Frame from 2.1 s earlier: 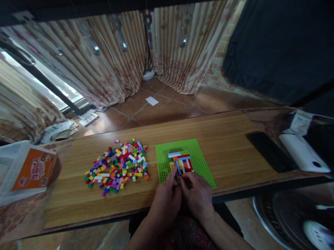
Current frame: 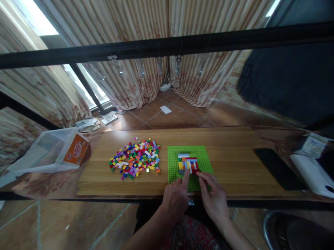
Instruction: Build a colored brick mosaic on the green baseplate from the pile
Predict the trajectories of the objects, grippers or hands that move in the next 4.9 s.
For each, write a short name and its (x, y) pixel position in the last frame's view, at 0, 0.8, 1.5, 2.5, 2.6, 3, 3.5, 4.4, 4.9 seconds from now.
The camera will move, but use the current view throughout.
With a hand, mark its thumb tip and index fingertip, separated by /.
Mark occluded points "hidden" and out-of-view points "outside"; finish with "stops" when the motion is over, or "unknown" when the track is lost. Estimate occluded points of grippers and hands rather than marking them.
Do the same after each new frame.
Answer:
small orange brick: (158, 171) (158, 172) (188, 181) (188, 170) (189, 169) hidden hidden (187, 172) (187, 172)
left hand: (182, 190)/(187, 171) (152, 201)/(157, 195) (170, 190)/(173, 186) (184, 178)/(189, 169) (183, 179)/(188, 169) (184, 184)/(191, 170) (184, 184)/(190, 171) (169, 187)/(173, 179) (146, 188)/(150, 181)
right hand: (202, 180)/(196, 174) (156, 173)/(159, 172) (189, 184)/(187, 177) (192, 172)/(190, 166) (193, 172)/(192, 165) (200, 172)/(195, 169) (199, 172)/(195, 169) (191, 172)/(188, 170) (178, 188)/(175, 184)

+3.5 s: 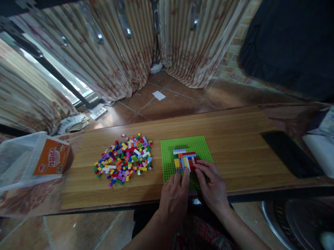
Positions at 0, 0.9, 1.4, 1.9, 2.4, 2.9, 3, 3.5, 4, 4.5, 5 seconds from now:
red brick: hidden hidden hidden hidden hidden (134, 153) (133, 153) (153, 174) (199, 165) (192, 162) (190, 162)
left hand: (182, 185)/(188, 168) (164, 192)/(169, 181) (136, 197)/(141, 187) (100, 193)/(98, 182) (97, 169)/(92, 161) (103, 168)/(104, 158) (102, 168)/(104, 158) (101, 167)/(102, 158) (102, 165)/(103, 157) stops
right hand: (199, 171)/(193, 166) (189, 173)/(185, 169) (174, 193)/(170, 188) (148, 174)/(144, 170) (132, 152)/(130, 153) (130, 155)/(131, 157) (129, 155)/(129, 157) (148, 182)/(148, 183) (205, 173)/(200, 169) (195, 167)/(193, 163) (192, 168)/(190, 164)

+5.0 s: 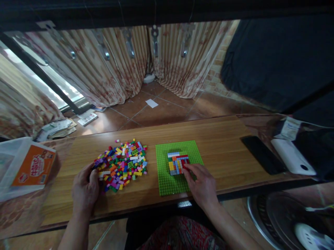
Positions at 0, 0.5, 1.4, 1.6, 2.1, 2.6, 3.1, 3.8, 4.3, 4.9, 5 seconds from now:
small lime green brick: hidden hidden hidden hidden hidden hidden hidden (140, 160) (138, 161) (197, 169) (199, 166)
right hand: (185, 170)/(183, 167) (193, 163)/(193, 158) (186, 164)/(187, 156) (187, 164)/(190, 156) (167, 174)/(164, 166) (143, 154)/(137, 149) (136, 159)/(132, 158) (139, 162)/(135, 158) (137, 166)/(134, 158) (198, 171)/(196, 162) (199, 169)/(199, 161)

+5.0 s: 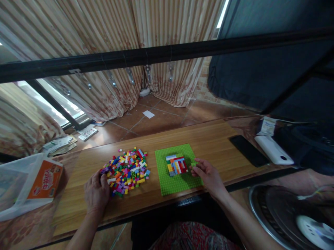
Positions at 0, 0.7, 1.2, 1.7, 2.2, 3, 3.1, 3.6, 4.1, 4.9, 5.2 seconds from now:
small lime green brick: (193, 165) (187, 169) (185, 168) (185, 169) (194, 162) (185, 169) (185, 168) (145, 180) hidden hidden hidden
right hand: (193, 166)/(194, 160) (190, 169)/(185, 167) (185, 168)/(182, 168) (184, 168)/(183, 168) (194, 162)/(190, 161) (184, 169)/(185, 170) (185, 168)/(186, 167) (148, 181)/(145, 179) (142, 174)/(141, 172) (130, 164)/(129, 166) (113, 165)/(111, 163)

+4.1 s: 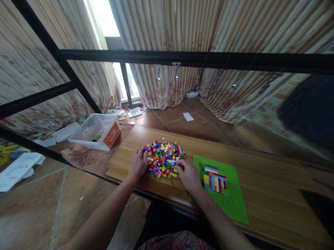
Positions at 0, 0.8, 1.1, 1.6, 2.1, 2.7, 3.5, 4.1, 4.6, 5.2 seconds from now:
small dark blue brick: hidden hidden hidden hidden (179, 162) (177, 184) (185, 183) (194, 187) (183, 194) hidden
left hand: (147, 152)/(147, 148) (146, 152)/(148, 149) (145, 153)/(148, 150) (144, 153)/(148, 152) (144, 153)/(148, 152) (144, 153)/(148, 152) (176, 183)/(177, 188) (182, 183)/(180, 195) (182, 194)/(181, 209) (170, 178)/(169, 191)
right hand: (177, 166)/(176, 164) (172, 153)/(169, 153) (157, 146)/(155, 143) (156, 147)/(153, 144) (181, 159)/(177, 159) (179, 182)/(176, 186) (184, 182)/(180, 187) (196, 182)/(190, 185) (183, 192)/(183, 202) (174, 175)/(175, 179)

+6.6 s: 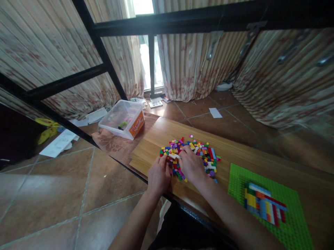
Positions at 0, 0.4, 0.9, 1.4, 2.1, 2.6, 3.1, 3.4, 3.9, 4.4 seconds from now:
white brick: (176, 156) (187, 165) (209, 177) (221, 188) (203, 155) hidden hidden hidden hidden hidden
white brick: (171, 156) (178, 159) (195, 168) (201, 182) (180, 168) (179, 161) (178, 155) (181, 154) hidden hidden
small yellow brick: (173, 156) (182, 160) (200, 170) (205, 186) hidden hidden hidden hidden hidden hidden
yellow brick: hidden hidden hidden hidden hidden hidden hidden (198, 154) (199, 166) (189, 166)
small white brick: hidden hidden hidden hidden hidden hidden hidden (200, 160) (204, 169) (197, 156)
left hand: (167, 162)/(169, 155) (185, 160)/(185, 166) (201, 173)/(200, 179) (208, 190)/(202, 195) (185, 170)/(183, 178) (179, 153)/(177, 158) (182, 155)/(181, 155) (200, 157)/(199, 165) (208, 172)/(202, 179) (194, 169)/(191, 173)
right hand: (182, 156)/(180, 158) (190, 169)/(188, 168) (212, 175)/(206, 174) (209, 183)/(207, 192) (197, 153)/(195, 154) (190, 142)/(191, 144) (192, 143)/(191, 146) (202, 151)/(193, 153) (205, 169)/(201, 174) (198, 154)/(197, 155)

